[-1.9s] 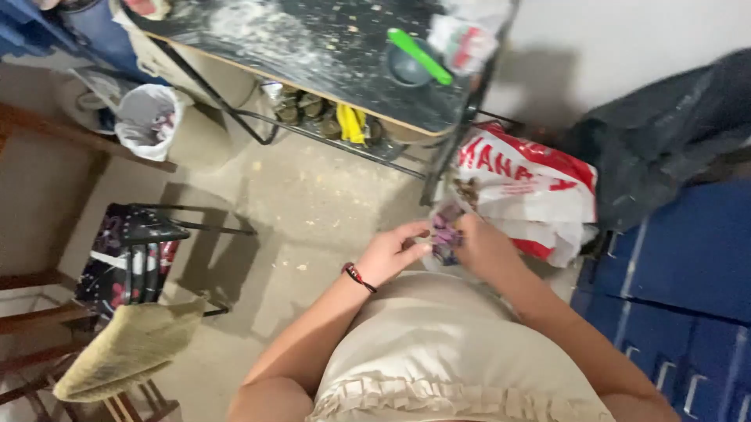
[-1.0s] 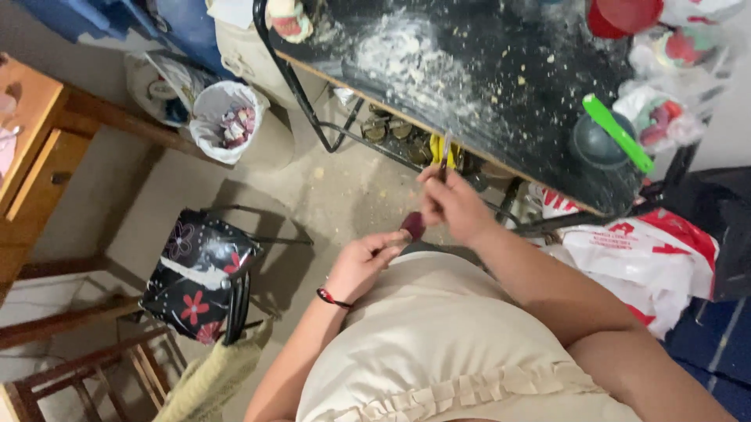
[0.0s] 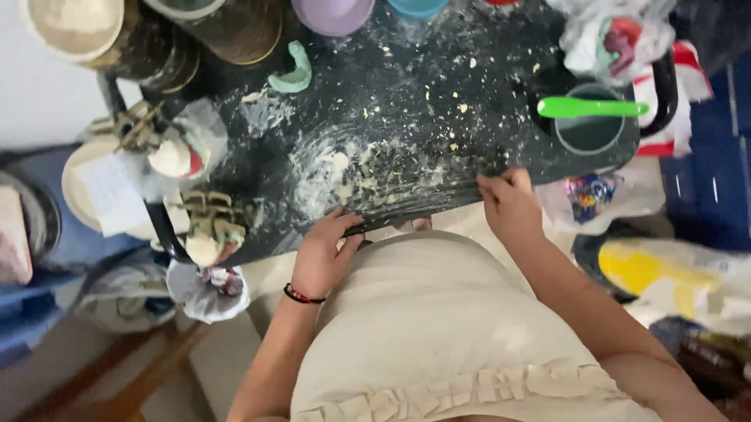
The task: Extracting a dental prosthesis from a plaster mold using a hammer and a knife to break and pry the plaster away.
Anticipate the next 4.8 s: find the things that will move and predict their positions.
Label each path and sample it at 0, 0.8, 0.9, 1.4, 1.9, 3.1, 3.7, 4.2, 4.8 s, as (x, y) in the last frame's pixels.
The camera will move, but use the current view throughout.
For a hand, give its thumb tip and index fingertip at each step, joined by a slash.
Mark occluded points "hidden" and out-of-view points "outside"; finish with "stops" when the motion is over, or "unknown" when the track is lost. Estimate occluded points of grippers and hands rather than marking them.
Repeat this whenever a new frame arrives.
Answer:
small knife with brown handle: (489, 171) (492, 114) (468, 144) (452, 152) (428, 151) (477, 178) (297, 162) (274, 151) (275, 157)
left hand: (359, 233)/(359, 217) (331, 232)/(342, 219) (330, 231)/(341, 219) (332, 229)/(341, 217) (332, 232)/(342, 220) (330, 238)/(339, 225) (297, 178)/(295, 163) (269, 186)/(275, 162) (289, 187)/(276, 164)
right hand: (483, 191)/(481, 182) (484, 127)/(483, 121) (459, 155)/(461, 156) (443, 166)/(444, 165) (416, 172)/(416, 163) (468, 191)/(469, 190) (402, 173)/(445, 138) (429, 77)/(483, 32) (347, 159)/(332, 90)

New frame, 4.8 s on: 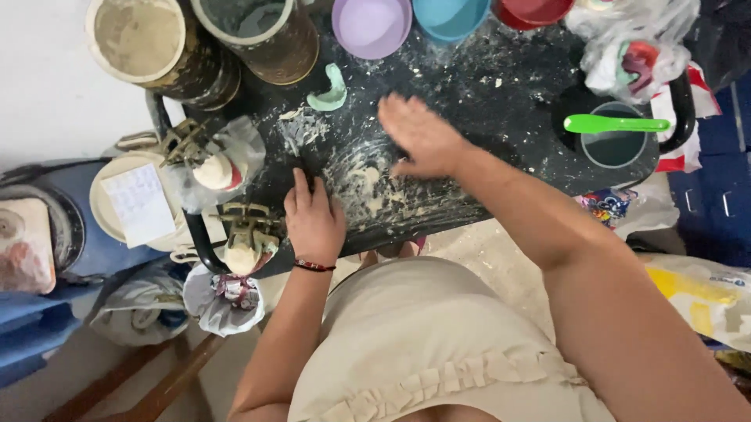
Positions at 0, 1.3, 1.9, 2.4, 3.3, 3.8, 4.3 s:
left hand: (329, 201)/(317, 180) (405, 227)/(430, 233) (385, 238)/(410, 230) (389, 248)/(395, 248) (691, 208)/(663, 213) (675, 217)/(637, 214) (670, 269)/(694, 249)
right hand: (386, 175)/(373, 111) (400, 187)/(381, 202) (400, 215)/(383, 225) (406, 254)/(392, 262) (727, 248)/(691, 239) outside/(750, 227) (628, 240)/(605, 229)

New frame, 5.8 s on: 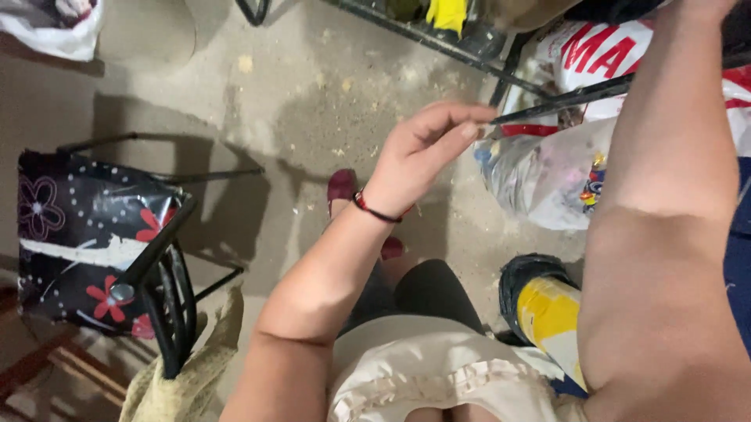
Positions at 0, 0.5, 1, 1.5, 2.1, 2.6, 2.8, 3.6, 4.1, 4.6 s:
floral paper mat: hidden hidden (648, 27) (528, 143) outside outside outside outside stops
left hand: (472, 122)/(490, 109) (478, 124)/(497, 109) (502, 128)/(514, 117) (390, 129)/(369, 102) outside (353, 62)/(366, 34) (297, 71)/(300, 43) outside outside outside
right hand: (566, 85)/(556, 89) outside (668, 14)/(665, 11) (551, 231)/(567, 194) outside outside outside outside outside outside

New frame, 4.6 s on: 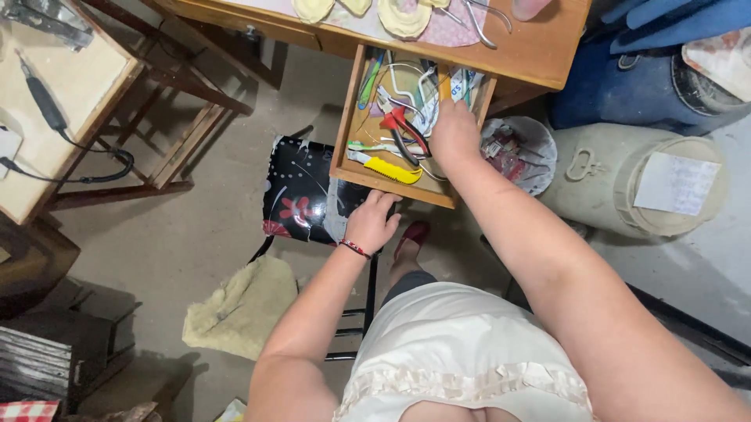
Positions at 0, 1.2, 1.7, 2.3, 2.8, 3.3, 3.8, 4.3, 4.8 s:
wooden tool drawer: (408, 123) (412, 132) (431, 125) stops
hammer with yellow handle: (445, 88) (466, 118) (477, 95) (486, 89) (516, 148) (631, 293) outside outside outside
pink and green dental prosthesis cast: (698, 419) (698, 419) (698, 419) (698, 419) (698, 419) (698, 419) (698, 419) outside outside
left hand: (399, 217)/(399, 199) (402, 225)/(393, 219) (446, 146)/(438, 111) (445, 127)/(437, 109) (425, 127)/(428, 109) (525, 159)/(535, 158) (710, 420)/outside outside outside
right hand: (442, 124)/(446, 115) (497, 168)/(494, 134) (500, 123)/(497, 105) (519, 114)/(508, 82) (569, 152)/(540, 142) (617, 345)/(608, 329) outside outside outside

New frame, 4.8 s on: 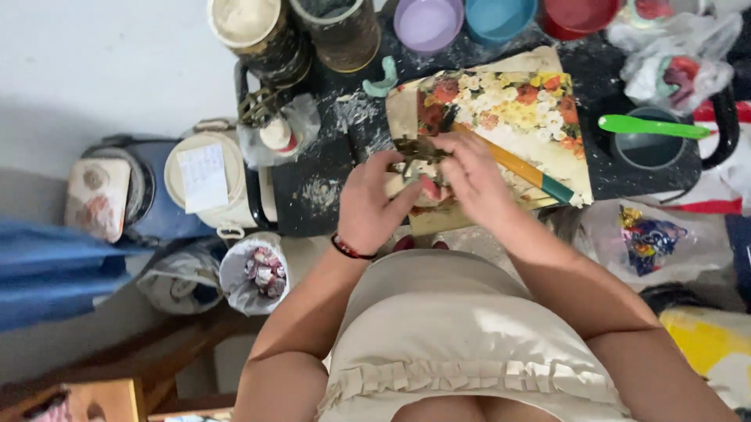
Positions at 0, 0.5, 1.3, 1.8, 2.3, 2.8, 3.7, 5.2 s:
hammer with yellow handle: (507, 161) (507, 161) (507, 161) (495, 155) outside outside outside outside
pink and green dental prosthesis cast: (420, 188) (441, 196) (415, 183) (401, 177) (650, 245) outside outside outside
metal articulator half with plaster stub: (418, 152) (445, 156) (441, 166) (438, 168) (712, 271) outside outside outside
brass articulator half with dental cast: (432, 170) (469, 195) (535, 107) (541, 105) stops
left hand: (425, 181)/(402, 152) (440, 171)/(426, 160) (441, 184)/(411, 176) (421, 204)/(414, 169) (656, 276)/(687, 240) outside outside outside
right hand: (442, 161)/(432, 147) (469, 155)/(469, 170) (539, 129)/(573, 131) (501, 191)/(523, 175) (738, 372)/(721, 353) outside outside outside

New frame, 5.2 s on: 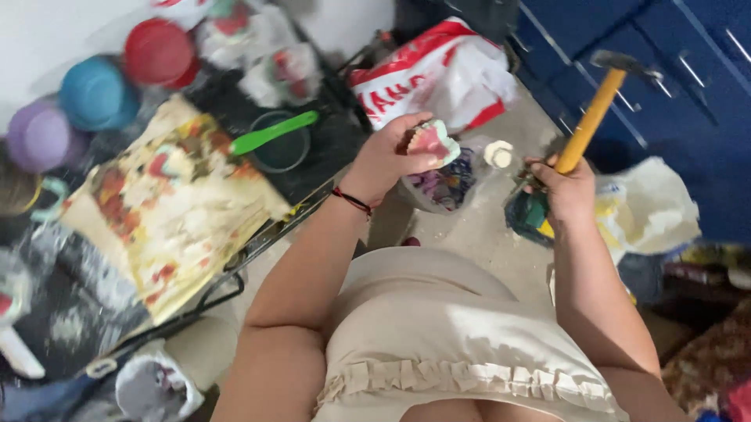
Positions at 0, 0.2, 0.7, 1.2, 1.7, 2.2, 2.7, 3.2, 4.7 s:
hammer with yellow handle: (589, 123) (549, 121) (455, 170) (484, 172) (509, 174) (483, 183) (488, 173) (500, 173) (387, 215)
pink and green dental prosthesis cast: (431, 144) (361, 171) (72, 327) (51, 330) (46, 337) stops
metal articulator half with plaster stub: (516, 170) (492, 167) (433, 169) (445, 175) (455, 186) (452, 177) (448, 182) (443, 191) (219, 266)
left hand: (438, 162)/(429, 117) (362, 199)/(350, 145) (86, 326)/(73, 318) (37, 342)/(22, 335) (448, 230)/(433, 189) (448, 176)/(448, 155) (444, 176)/(446, 162) (439, 183)/(437, 171) (224, 272)/(210, 250)
right hand: (530, 165)/(549, 162) (505, 163)/(521, 163) (441, 163)/(455, 162) (457, 175)/(452, 174) (471, 194)/(479, 194) (485, 204)/(486, 210) (486, 196)/(487, 203) (498, 195)/(494, 203) (402, 231)/(403, 233)

